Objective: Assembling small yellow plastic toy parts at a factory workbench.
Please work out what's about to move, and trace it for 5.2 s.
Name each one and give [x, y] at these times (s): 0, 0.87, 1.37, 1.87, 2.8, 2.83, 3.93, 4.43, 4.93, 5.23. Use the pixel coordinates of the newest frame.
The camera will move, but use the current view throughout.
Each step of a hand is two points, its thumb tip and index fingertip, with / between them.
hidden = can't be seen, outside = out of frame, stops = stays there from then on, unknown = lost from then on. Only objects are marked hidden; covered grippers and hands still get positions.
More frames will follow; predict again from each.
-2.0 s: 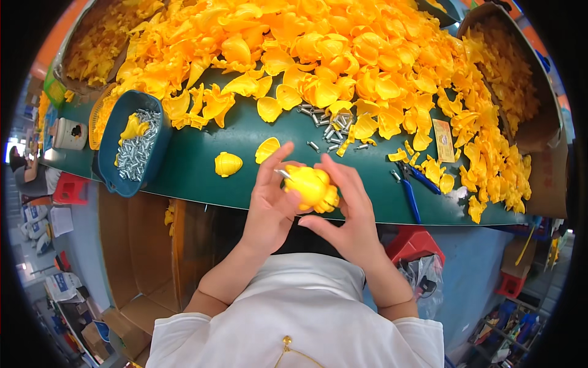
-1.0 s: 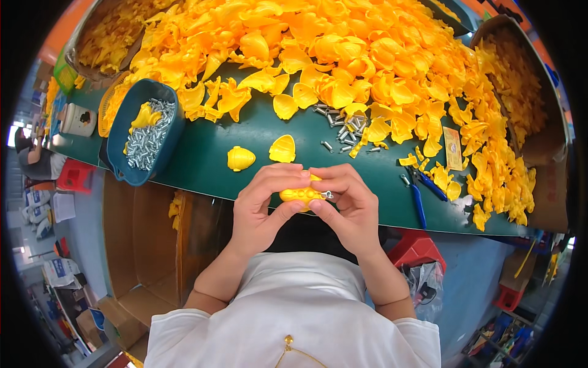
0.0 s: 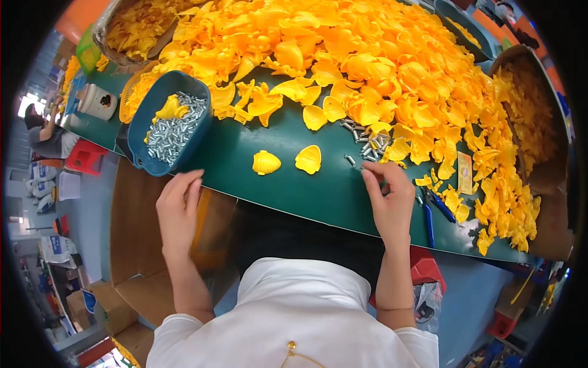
yellow toy body half: hidden [318, 168] [334, 188] [328, 213] [319, 195] [318, 197] [320, 208] [319, 209] [339, 204] [343, 203]
small metal spring: hidden [350, 183] [347, 188] [340, 199] hidden hidden hidden hidden [346, 178] [347, 176]
yellow oval belly shell: [314, 117] [314, 117] [314, 117] [314, 117] [356, 175] [353, 177] [330, 192] stops
small yellow plastic strip: [381, 165] [381, 165] [381, 165] [381, 165] [381, 165] [381, 165] [381, 165] [381, 165] [378, 174] [370, 237]
left hand: [198, 183]/[197, 171] [315, 160]/[321, 155] [336, 181]/[339, 179] [332, 205]/[328, 202] [301, 181]/[326, 166] [303, 179]/[331, 170] [315, 176]/[339, 192] [317, 183]/[339, 195] [317, 186]/[342, 179] [322, 179]/[347, 180]
right hand: [364, 176]/[364, 168] [357, 188]/[358, 176] [352, 194]/[352, 186] [351, 199]/[350, 187] [354, 179]/[352, 152] [355, 183]/[351, 155] [345, 203]/[336, 180] [344, 210]/[335, 188] [377, 201]/[383, 177] [373, 245]/[376, 229]

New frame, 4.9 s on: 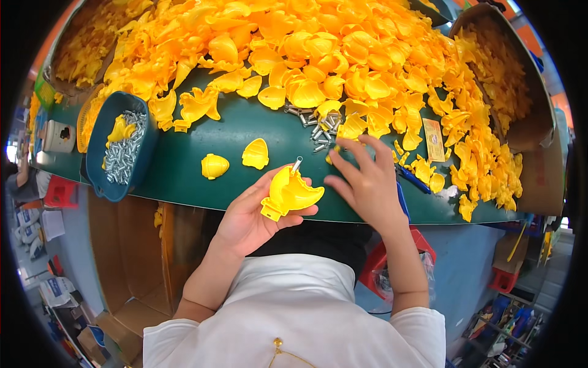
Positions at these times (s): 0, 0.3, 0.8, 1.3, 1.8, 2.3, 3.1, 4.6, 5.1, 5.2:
yellow toy body half: [294, 194] [298, 193] [312, 203] [322, 229] [318, 213] [275, 205] [296, 203] [291, 188] [288, 197] [288, 193]
small metal spring: [297, 166] [297, 164] [316, 175] [314, 199] [293, 195] [249, 185] [289, 215] [287, 185] [316, 198] [316, 196]
yellow oval belly shell: [280, 187] [281, 187] [305, 199] [312, 225] [306, 221] [264, 212] hidden hidden hidden hidden
small yellow plastic strip: [333, 155] [336, 222] [324, 185] hidden hidden hidden hidden hidden hidden hidden
matching yellow toy body half: hidden hidden hidden hidden [438, 107] [341, 181] [320, 203] [302, 200] [288, 202] [288, 198]
left hand: [266, 181]/[294, 167] [270, 172]/[299, 168] [292, 187]/[312, 178] [305, 200]/[336, 197] [286, 205]/[328, 180] [239, 197]/[286, 166] [295, 235]/[297, 168] [279, 205]/[290, 163] [298, 210]/[293, 186] [299, 208]/[293, 185]
right hand: [337, 183]/[339, 157] [343, 229]/[341, 213] [331, 197]/[332, 188] [347, 215]/[341, 199] [439, 117]/[443, 101] [351, 205]/[361, 203] [310, 224]/[316, 180] [306, 214]/[315, 178] [302, 210]/[301, 186] [301, 209]/[301, 185]

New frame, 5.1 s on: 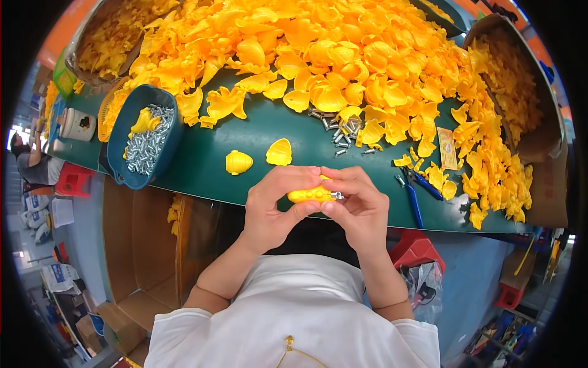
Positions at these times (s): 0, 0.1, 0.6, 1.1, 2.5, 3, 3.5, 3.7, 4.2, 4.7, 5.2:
yellow toy body half: [310, 193] [310, 190] [286, 171] [176, 218] hidden hidden hidden hidden hidden hidden hidden
small metal spring: [336, 195] [337, 193] [279, 161] [187, 227] hidden hidden hidden hidden hidden hidden hidden
matching yellow toy body half: [310, 198] [310, 194] [290, 180] [174, 222] hidden hidden hidden hidden hidden hidden hidden
yellow toy body half: [223, 104] [223, 104] [223, 104] [223, 104] [290, 161] [307, 180] [300, 197] [294, 182] [295, 172] [308, 183] [300, 201]
small metal spring: hidden hidden hidden hidden [328, 167] [319, 174] [309, 180] [290, 159] [286, 141] hidden hidden
yellow oval belly shell: [297, 100] [297, 100] [297, 100] [297, 100] [297, 100] [297, 100] [297, 100] [296, 100] [341, 129] [327, 161] [304, 176]
left hand: [319, 207]/[315, 183] [319, 205]/[316, 182] [261, 163]/[278, 153] [141, 201]/[173, 211] [285, 156]/[292, 147] [304, 174]/[306, 168] [303, 192]/[306, 185] [288, 187]/[299, 164] [272, 176]/[294, 149] [267, 167]/[305, 155] [253, 155]/[308, 159]
right hand: [322, 206]/[323, 183] [321, 205]/[323, 182] [311, 193]/[322, 154] [302, 189]/[300, 173] [326, 173]/[325, 159] [321, 180]/[325, 169] [317, 161]/[318, 160] [303, 101]/[303, 93] [339, 134]/[336, 111] [336, 161]/[327, 149] [318, 179]/[298, 167]

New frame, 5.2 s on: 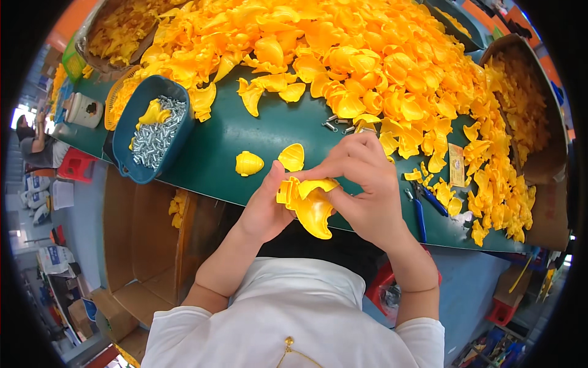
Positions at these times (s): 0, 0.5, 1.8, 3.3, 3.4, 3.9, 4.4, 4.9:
yellow toy body half: [310, 209] [310, 197] [321, 196] [313, 181] [319, 182] [323, 193] [312, 199] [309, 215]
yellow oval belly shell: [317, 186] [315, 180] [324, 176] [314, 161] [317, 161] [322, 171] [318, 186] [324, 218]
left hand: [265, 160]/[321, 167] [271, 155]/[312, 160] [282, 150]/[323, 161] [275, 135]/[317, 150] [279, 139]/[320, 152] [284, 143]/[329, 156] [328, 197]/[329, 172] [331, 219]/[325, 196]
right hand: [331, 189]/[313, 177] [331, 178]/[324, 170] [341, 190]/[334, 170] [331, 177]/[325, 158] [335, 175]/[329, 156] [342, 190]/[335, 172] [340, 204]/[338, 184] [340, 231]/[348, 202]

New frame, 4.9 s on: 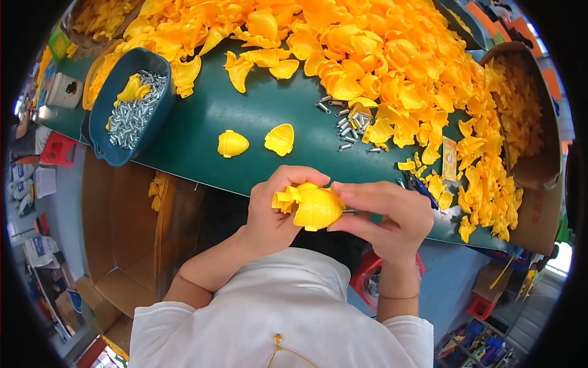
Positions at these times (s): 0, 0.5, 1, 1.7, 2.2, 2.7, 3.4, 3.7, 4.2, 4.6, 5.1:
yellow toy body half: [299, 202] [297, 193] [302, 225] [340, 192] [328, 187] [315, 183] [334, 198] [333, 200] [336, 201] [328, 223] [319, 201]
small metal spring: [348, 212] hidden hidden [338, 159] [316, 155] [305, 152] [335, 168] [335, 168] [340, 168] [304, 204] [290, 184]
yellow oval belly shell: [319, 208] [318, 196] [318, 228] [323, 182] [312, 181] [298, 176] [320, 191] [320, 192] [326, 193] [311, 229] [301, 208]
small yellow plastic strip: hidden hidden hidden hidden [426, 179] [365, 178] [348, 181] [345, 181] hidden hidden hidden
matching yellow toy body half: hidden hidden hidden hidden hidden hidden hidden hidden hidden [477, 150] [465, 145]
left hand: [322, 208]/[318, 182] [314, 197]/[319, 178] [310, 233]/[333, 198] [313, 174]/[341, 167] [295, 162]/[330, 160] [285, 155]/[319, 157] [308, 167]/[341, 177] [309, 169]/[342, 178] [324, 179]/[347, 180] [299, 223]/[346, 187] [290, 209]/[328, 164]
right hand: [333, 221]/[344, 191] [329, 212]/[339, 187] [335, 235]/[330, 192] [413, 164]/[418, 158] [417, 170]/[421, 168] [375, 191]/[380, 177] [358, 193]/[359, 184] [354, 195]/[356, 186] [358, 193]/[358, 181] [468, 152]/[476, 150] [470, 151]/[472, 132]

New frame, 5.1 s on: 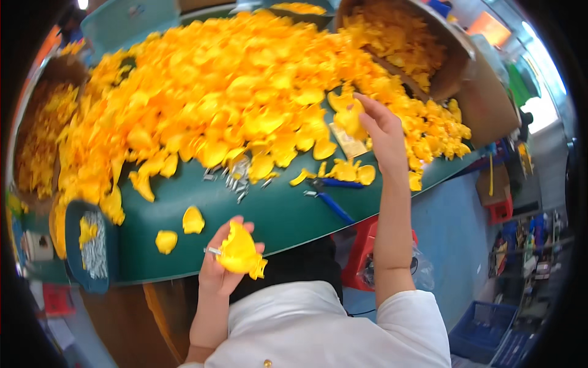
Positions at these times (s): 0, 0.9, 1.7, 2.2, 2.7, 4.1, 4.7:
yellow toy body half: [241, 251] [234, 253] [247, 246] [241, 242] [236, 245] [233, 243] [226, 247]
small metal spring: [212, 250] [234, 267] [252, 255] [217, 242] [211, 249] [217, 230] [207, 246]
matching yellow toy body half: [350, 120] [250, 246] [260, 243] [253, 248] [247, 250] [244, 243] [285, 208]
left hand: [217, 269]/[238, 218] [245, 278]/[225, 223] [260, 269]/[237, 218] [231, 254]/[229, 230] [251, 258]/[228, 232] [230, 253]/[218, 225] [209, 262]/[220, 217]
right hand: [357, 121]/[351, 102] [256, 266]/[243, 231] [261, 260]/[250, 229] [260, 259]/[258, 227] [255, 263]/[252, 234] [250, 246]/[236, 221] [291, 222]/[284, 204]

